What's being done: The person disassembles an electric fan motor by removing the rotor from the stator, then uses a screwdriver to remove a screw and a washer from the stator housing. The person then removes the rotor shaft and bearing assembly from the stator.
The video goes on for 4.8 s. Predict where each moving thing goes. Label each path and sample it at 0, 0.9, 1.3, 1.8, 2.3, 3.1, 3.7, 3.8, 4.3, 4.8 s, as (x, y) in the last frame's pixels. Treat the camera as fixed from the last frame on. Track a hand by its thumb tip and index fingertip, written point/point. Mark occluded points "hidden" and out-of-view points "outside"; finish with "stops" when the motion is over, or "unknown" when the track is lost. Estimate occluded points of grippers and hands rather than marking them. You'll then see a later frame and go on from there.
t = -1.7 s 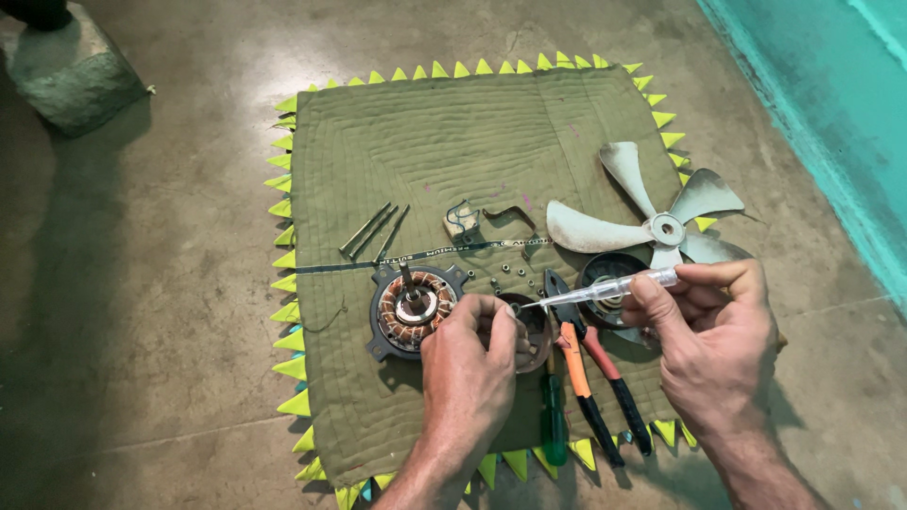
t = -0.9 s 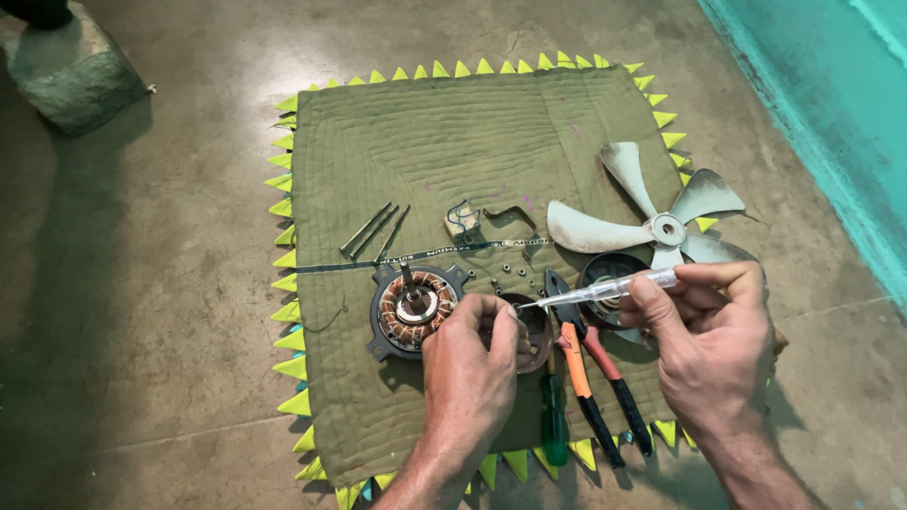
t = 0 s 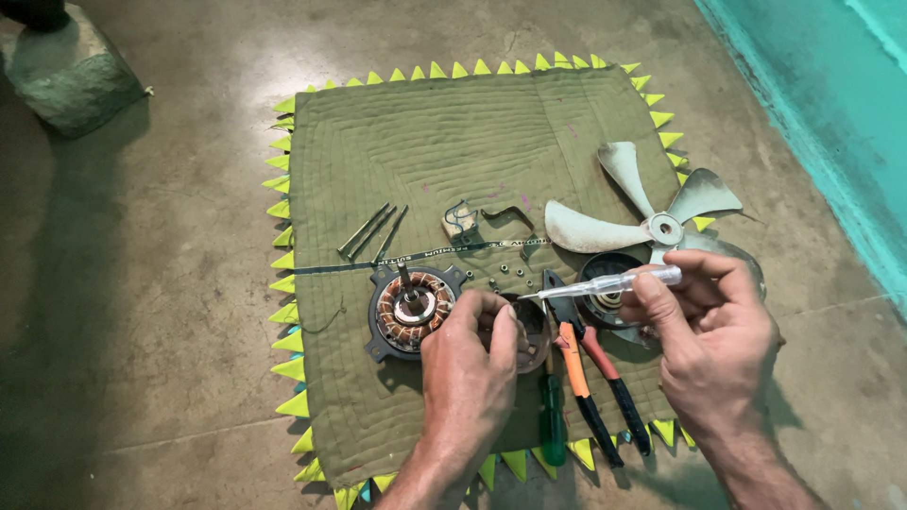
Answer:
clear-handled tester screwdriver: (607, 285) (570, 312) (565, 316) (568, 314) (540, 330) (533, 330) (553, 313) (569, 302) (563, 312) (560, 315)
left hand: (508, 307)/(504, 309) (472, 292)/(469, 300) (472, 294)/(470, 302) (474, 294)/(471, 300) (474, 292)/(471, 303) (475, 293)/(471, 300) (482, 297)/(475, 302) stops
right hand: (648, 285)/(670, 261) (591, 309)/(618, 294) (587, 316)/(610, 304) (586, 316)/(613, 301) (546, 341)/(567, 316) (546, 345)/(561, 324) (570, 323)/(584, 284) (593, 311)/(602, 273) (581, 313)/(594, 280) (577, 317)/(586, 285)

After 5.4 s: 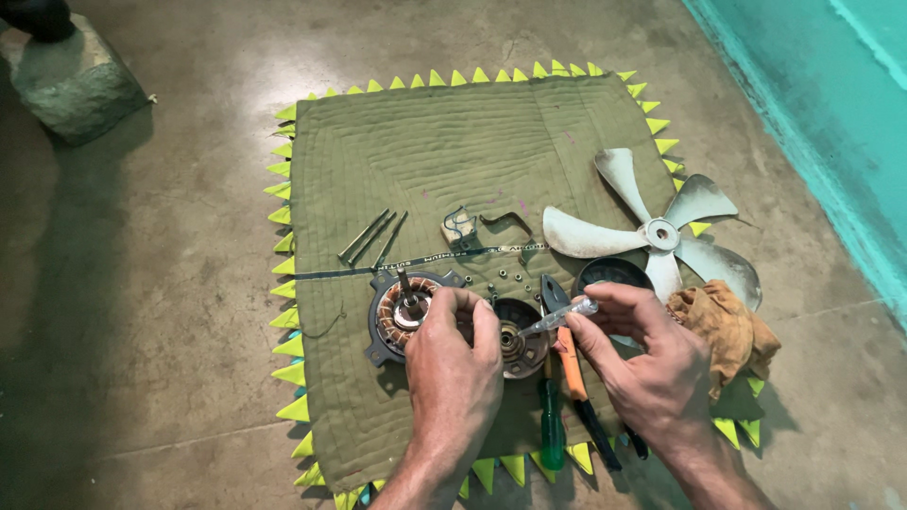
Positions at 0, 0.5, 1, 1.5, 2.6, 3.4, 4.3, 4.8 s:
clear-handled tester screwdriver: (558, 319) (559, 319) (559, 319) (560, 318) (607, 261) (559, 281) (550, 288) (539, 256)
left hand: (484, 301)/(477, 309) (485, 304)/(477, 311) (486, 304)/(478, 311) (486, 305)/(478, 310) (491, 313)/(479, 322) (497, 319)/(487, 317) (505, 319)/(495, 326) (507, 321)/(492, 330)
right hand: (577, 321)/(592, 290) (575, 321)/(591, 290) (577, 322)/(596, 301) (579, 321)/(601, 302) (613, 301)/(628, 280) (577, 336)/(577, 317) (559, 345)/(556, 321) (545, 310)/(542, 285)

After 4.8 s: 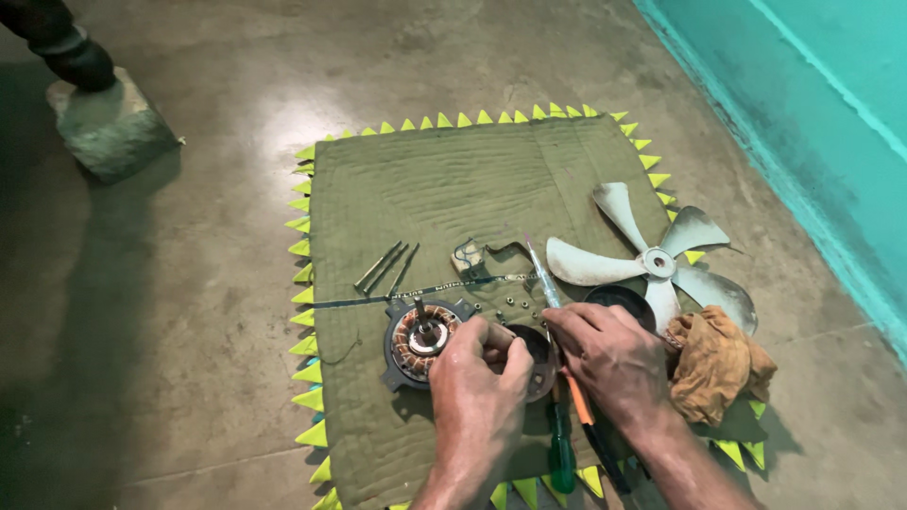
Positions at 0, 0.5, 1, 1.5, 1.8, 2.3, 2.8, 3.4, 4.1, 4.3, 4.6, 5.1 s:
small dark washer: hidden hidden hidden hidden hidden hidden (555, 366) (556, 364) (561, 344) (557, 331) (554, 315) (534, 297)
left hand: (520, 344)/(506, 353) (520, 347)/(507, 352) (519, 349)/(509, 352) (536, 355)/(530, 360) (546, 359)/(546, 364) (543, 361)/(547, 373) (546, 367)/(535, 359) (544, 364)/(531, 357) (538, 384)/(522, 375) (536, 393)/(521, 384) (530, 404)/(516, 391) (529, 407)/(515, 389)
right hand: (554, 334)/(550, 311) (558, 323)/(554, 306) (557, 330)/(553, 307) (564, 369)/(575, 342) (562, 389)/(562, 334) (561, 386)/(557, 359) (563, 384)/(555, 359) (570, 370)/(556, 363) (577, 350)/(565, 347) (573, 338)/(563, 335) (569, 324)/(559, 323) (545, 304)/(540, 304)

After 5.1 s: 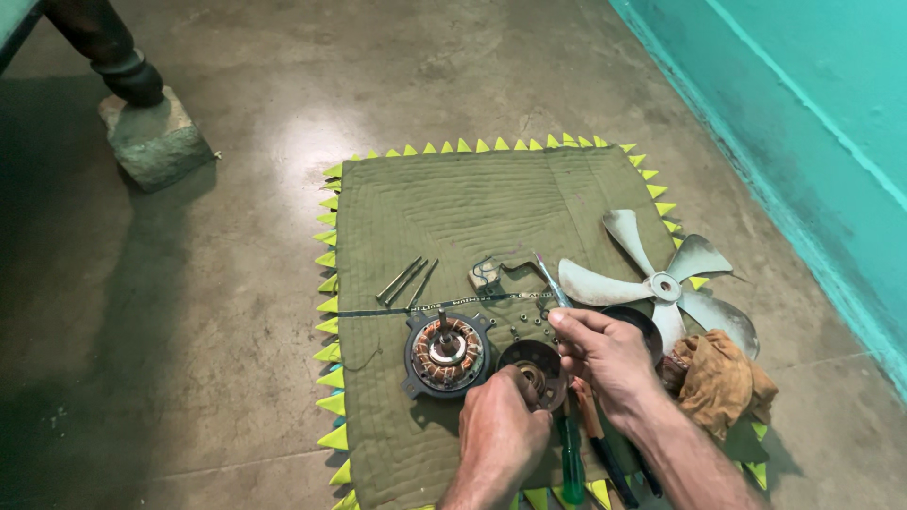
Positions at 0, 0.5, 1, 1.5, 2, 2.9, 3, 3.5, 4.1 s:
small dark washer: (547, 313) (537, 298) (527, 293) (518, 299) stops
right hand: (557, 320)/(551, 320) (546, 304)/(544, 305) (537, 297)/(538, 295) (526, 300)/(533, 300) (519, 300)/(527, 298) (519, 299)/(528, 298) (519, 300)/(529, 298) (546, 302)/(555, 298) (552, 361)/(554, 343)

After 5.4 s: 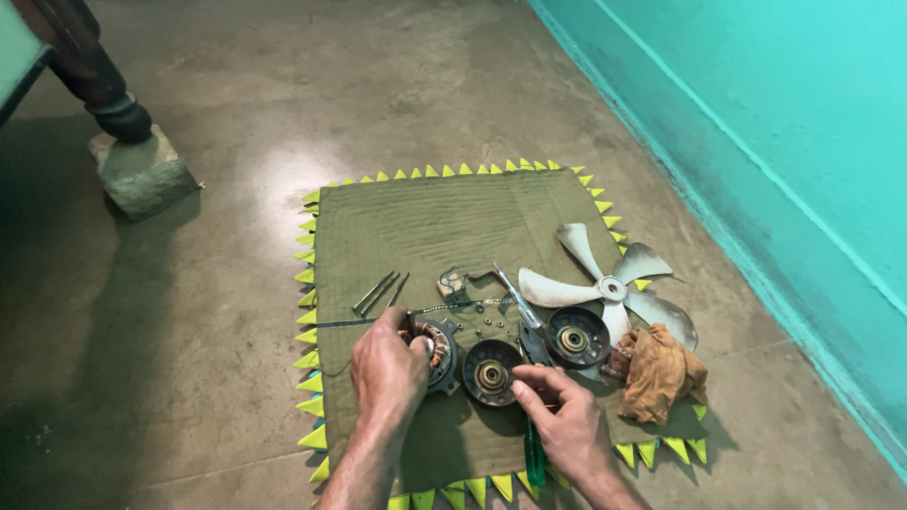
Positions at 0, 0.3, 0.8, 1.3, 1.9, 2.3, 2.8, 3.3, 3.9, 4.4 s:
left hand: (418, 343)/(406, 316) (414, 330)/(409, 318) (410, 352)/(418, 327) (405, 352)/(417, 324) (411, 335)/(409, 315) (379, 343)/(383, 321) (366, 332)/(365, 321) (387, 338)/(371, 326) stops
right hand: (517, 389)/(519, 373) (515, 390)/(516, 377) (506, 391)/(504, 378) (493, 404)/(492, 381) (471, 405)/(473, 384) (443, 376)/(452, 345) (411, 353)/(416, 323) (407, 339)/(409, 324) stops

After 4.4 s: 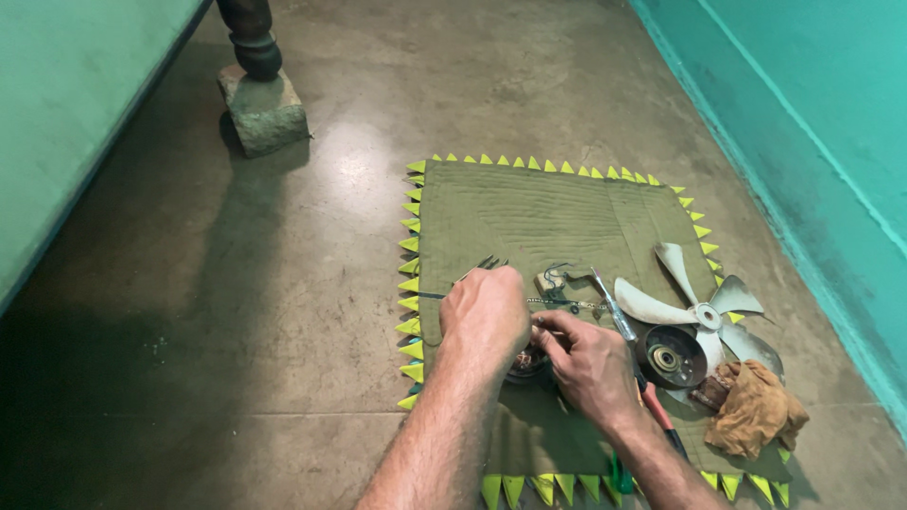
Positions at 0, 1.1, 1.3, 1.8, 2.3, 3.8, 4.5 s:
left hand: (520, 327)/(504, 308) (520, 344)/(507, 329) (510, 352)/(507, 338) (500, 378)/(497, 358) (496, 387)/(499, 362) stops

